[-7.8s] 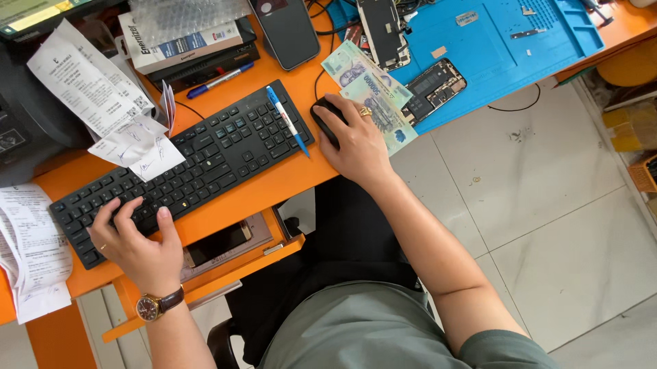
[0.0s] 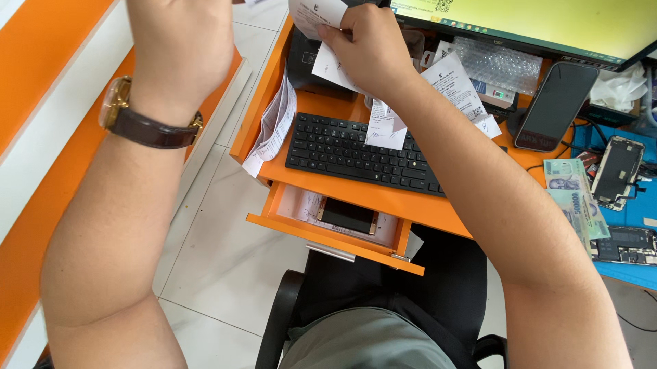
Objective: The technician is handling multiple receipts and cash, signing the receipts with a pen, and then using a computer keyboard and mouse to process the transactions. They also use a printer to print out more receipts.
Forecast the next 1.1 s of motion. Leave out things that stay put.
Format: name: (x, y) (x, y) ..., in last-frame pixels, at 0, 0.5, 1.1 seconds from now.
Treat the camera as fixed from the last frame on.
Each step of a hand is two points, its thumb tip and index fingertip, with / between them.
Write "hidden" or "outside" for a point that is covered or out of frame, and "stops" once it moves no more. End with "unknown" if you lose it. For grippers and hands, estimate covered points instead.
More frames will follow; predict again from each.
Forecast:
curled white printed receipt: (324, 35) (354, 42) (424, 159)
white printed receipt with QR code: hidden (263, 2) (351, 62)
right hand: (323, 31)/(355, 57) (344, 13)/(373, 49) (421, 179)/(417, 190)

